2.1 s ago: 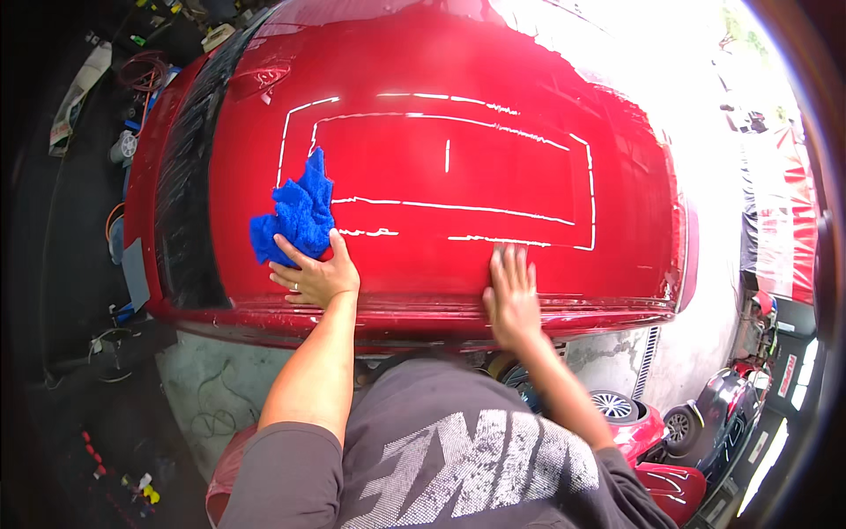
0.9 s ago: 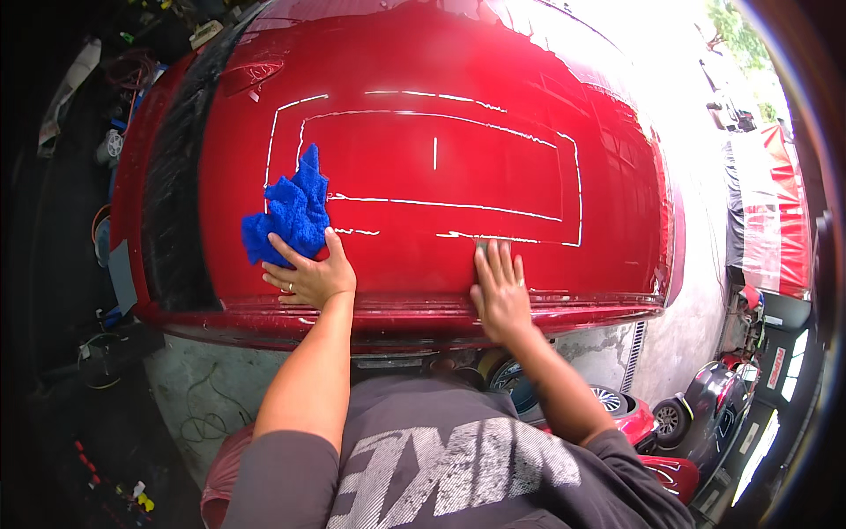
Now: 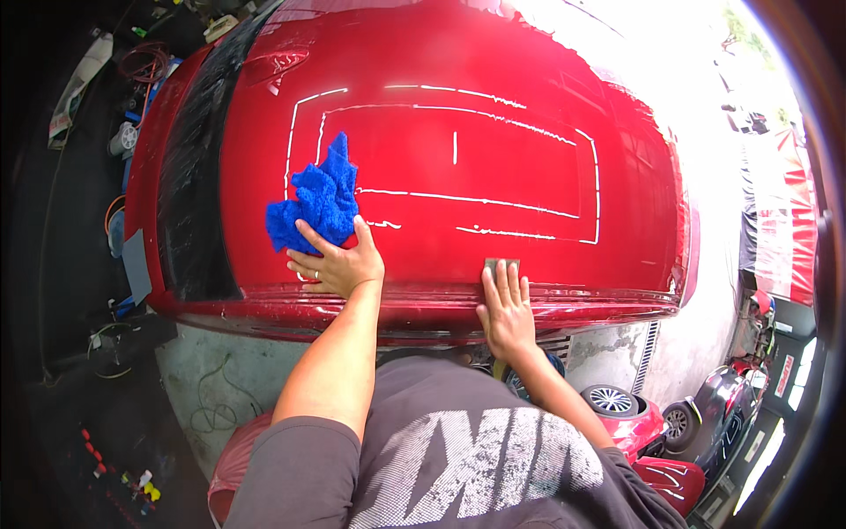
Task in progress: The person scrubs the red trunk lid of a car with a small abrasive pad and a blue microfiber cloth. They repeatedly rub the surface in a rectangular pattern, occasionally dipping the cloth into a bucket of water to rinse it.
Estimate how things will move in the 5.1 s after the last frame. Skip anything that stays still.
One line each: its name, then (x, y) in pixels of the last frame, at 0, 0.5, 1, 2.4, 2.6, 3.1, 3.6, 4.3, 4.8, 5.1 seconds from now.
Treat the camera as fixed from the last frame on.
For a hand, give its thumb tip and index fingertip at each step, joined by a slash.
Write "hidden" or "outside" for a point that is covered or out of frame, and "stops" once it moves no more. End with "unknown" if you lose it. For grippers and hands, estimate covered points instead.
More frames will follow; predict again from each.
small gray abrasive pad: (501, 270) (494, 32) (515, 259) (489, 53) (495, 34) (509, 253) (499, 36) (464, 98) (473, 111) (499, 245)
left hand: (357, 219)/(293, 223) (355, 236)/(291, 240) (355, 221)/(292, 225) (355, 237)/(291, 242) (359, 237)/(295, 237) (360, 223)/(298, 226) (360, 232)/(294, 231) (358, 235)/(296, 238) (361, 232)/(296, 234) (369, 224)/(306, 223)
right hand: (480, 297)/(488, 260) (483, 45)/(486, 32) (497, 287)/(503, 249) (477, 64)/(483, 48) (485, 40)/(492, 29) (492, 286)/(497, 248) (486, 40)/(492, 28) (461, 124)/(462, 96) (468, 135)/(469, 105) (488, 277)/(488, 237)

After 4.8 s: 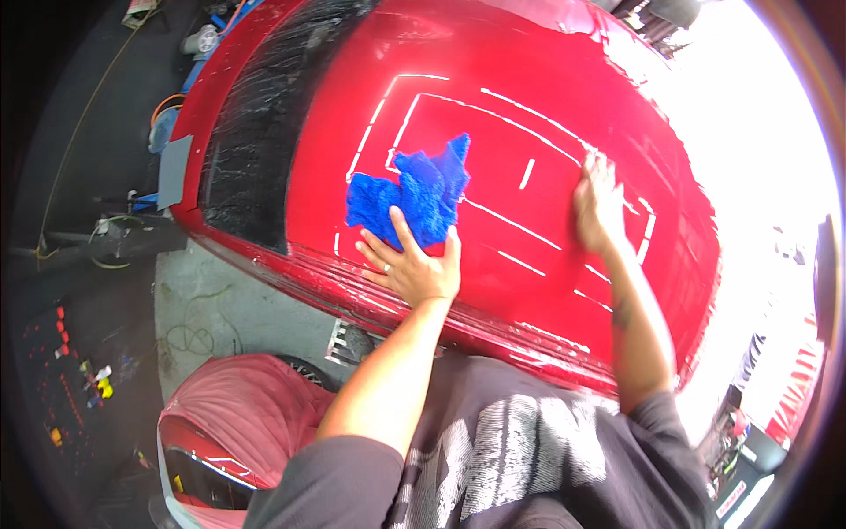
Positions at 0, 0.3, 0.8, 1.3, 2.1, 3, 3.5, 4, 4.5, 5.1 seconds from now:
blue microfiber cloth: (412, 198) (426, 191) (409, 201) (420, 192) (422, 189) (416, 188) (425, 201) (426, 189) (439, 195) (420, 194)
small gray abrasive pad: (595, 164) (567, 300) (617, 98) (557, 270) (535, 304) (553, 270) (618, 86) (522, 309) (632, 78) (569, 225)
left hand: (449, 233)/(387, 208) (461, 228)/(401, 202) (445, 238)/(381, 213) (454, 228)/(393, 203) (455, 224)/(392, 200) (449, 226)/(387, 203) (454, 239)/(393, 212) (460, 224)/(398, 199) (472, 240)/(412, 207) (455, 230)/(393, 206)
right hand: (581, 184)/(592, 156) (545, 323)/(562, 288) (609, 98)/(616, 91) (529, 296)/(548, 262) (509, 327)/(526, 291) (525, 296)/(544, 261) (608, 85)/(616, 77) (489, 329)/(510, 295) (617, 73)/(625, 65) (544, 254)/(560, 220)

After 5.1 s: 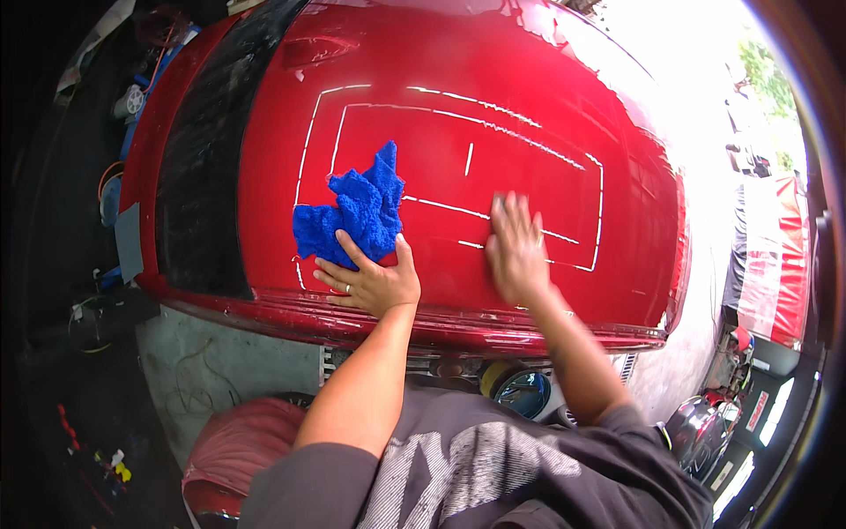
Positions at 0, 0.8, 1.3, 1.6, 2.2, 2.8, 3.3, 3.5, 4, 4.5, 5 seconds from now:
blue microfiber cloth: (356, 213) (360, 208) (355, 213) (351, 209) (372, 211) (344, 207) (355, 131) (441, 64) (605, 213) (542, 217) (334, 207)
small gray abrasive pad: (508, 204) (512, 293) (516, 59) (476, 245) (525, 44) (585, 171) (610, 283) (610, 285) (616, 287) stops
left hand: (398, 238)/(333, 231) (401, 231)/(337, 223) (396, 244)/(330, 234) (393, 233)/(328, 227) (413, 242)/(347, 228) (386, 228)/(322, 222) (385, 147)/(351, 120) (478, 87)/(452, 60) (607, 233)/(600, 216) (537, 248)/(535, 239) (349, 228)/(335, 228)
right hand: (490, 238)/(497, 201) (490, 321)/(501, 285) (502, 62)/(510, 49) (458, 277)/(465, 237) (514, 46)/(521, 34) (547, 323)/(562, 292) (597, 283)/(612, 274) (593, 286)/(611, 277) (602, 288)/(615, 278) stops

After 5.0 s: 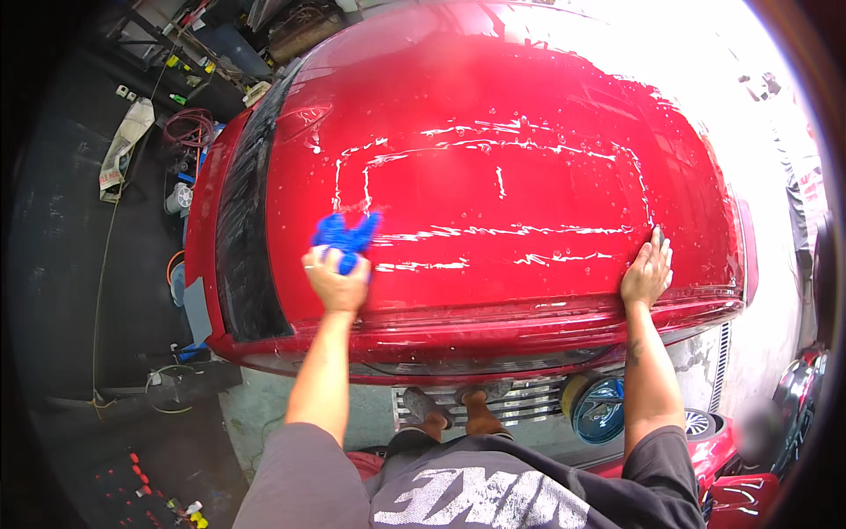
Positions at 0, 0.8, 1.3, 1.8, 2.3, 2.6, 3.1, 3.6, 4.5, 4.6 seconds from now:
blue microfiber cloth: (344, 239) (308, 256) (311, 261) (311, 265) (314, 258) (313, 266) (316, 259) (321, 262) (324, 261) (327, 255)
small gray abrasive pad: (657, 238) (468, 285) (452, 138) (449, 72) (476, 244) (456, 60) (498, 276) (487, 50) (480, 48) (484, 56)
left hand: (363, 256)/(349, 257) (332, 277)/(288, 256) (337, 290)/(293, 267) (338, 294)/(292, 269) (340, 289)/(295, 263) (342, 296)/(296, 269) (341, 290)/(297, 265) (343, 295)/(299, 268) (348, 290)/(303, 261) (352, 287)/(306, 258)
right hand: (647, 244)/(658, 229) (457, 321)/(457, 287) (446, 166)/(449, 138) (442, 79)/(449, 62) (463, 282)/(466, 244) (452, 69)/(458, 55) (479, 308)/(483, 267) (467, 62)/(473, 50) (469, 59)/(472, 46) (474, 55)/(477, 43)

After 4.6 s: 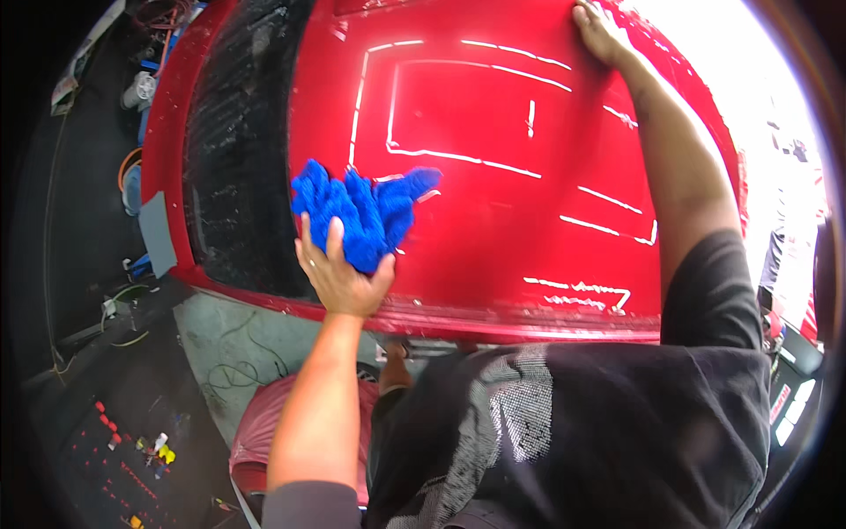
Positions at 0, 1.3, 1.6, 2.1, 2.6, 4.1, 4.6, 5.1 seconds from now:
blue microfiber cloth: (360, 212) (342, 213) (333, 228) (337, 217) (342, 226) (339, 212) (344, 103) (664, 159)
small gray abrasive pad: (584, 12) (546, 269) (534, 31) (536, 224) outside hidden (663, 252) (666, 254)
left hand: (389, 255)/(332, 218) (379, 250)/(322, 219) (371, 270)/(313, 238) (374, 254)/(317, 223) (379, 266)/(322, 231) (374, 246)/(317, 216) (376, 112)/(345, 99) (664, 175)/(660, 160)
right hand: (577, 7)/outside (524, 312)/(533, 271) (528, 54)/(529, 25) (513, 270)/(522, 221) outside (604, 295)/(620, 262) (652, 249)/(666, 245) (655, 255)/(666, 248)

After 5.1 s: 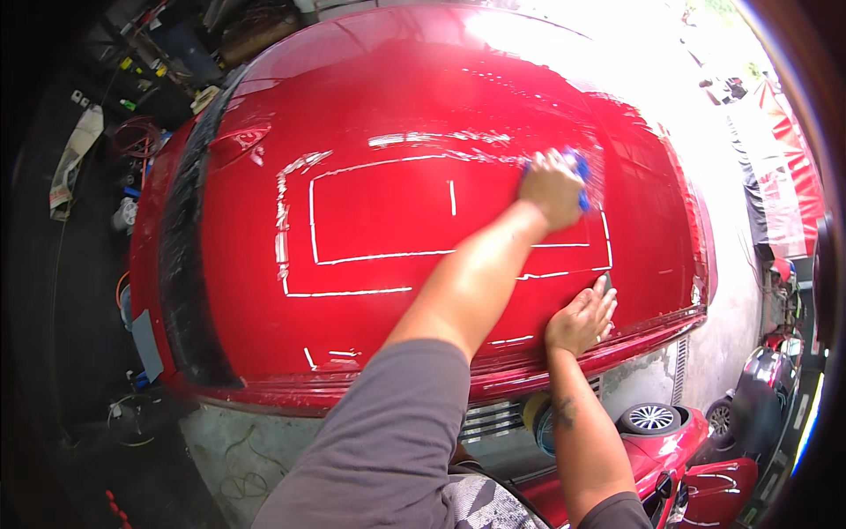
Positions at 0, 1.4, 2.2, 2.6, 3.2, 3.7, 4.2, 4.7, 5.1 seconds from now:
blue microfiber cloth: (566, 180) (219, 309) (229, 319) stops
small gray abrasive pad: (604, 284) hidden (338, 215) (343, 88) (332, 247) (329, 185) (313, 175) (330, 272) (308, 129)
left hand: (570, 197)/(562, 183) (245, 311)/(209, 307) (258, 327)/(225, 318) (261, 332)/(224, 320) (261, 331)/(225, 321) (260, 330)/(222, 319) (262, 338)/(225, 326) (262, 329)/(223, 320) (262, 339)/(225, 327)
right hand: (587, 289)/(605, 278) (494, 296)/(507, 258) (333, 250)/(338, 214) (329, 103)/(341, 83) (328, 289)/(328, 250) (323, 215)/(326, 179) (309, 205)/(313, 172) (324, 316)/(319, 273) (301, 153)/(310, 122)

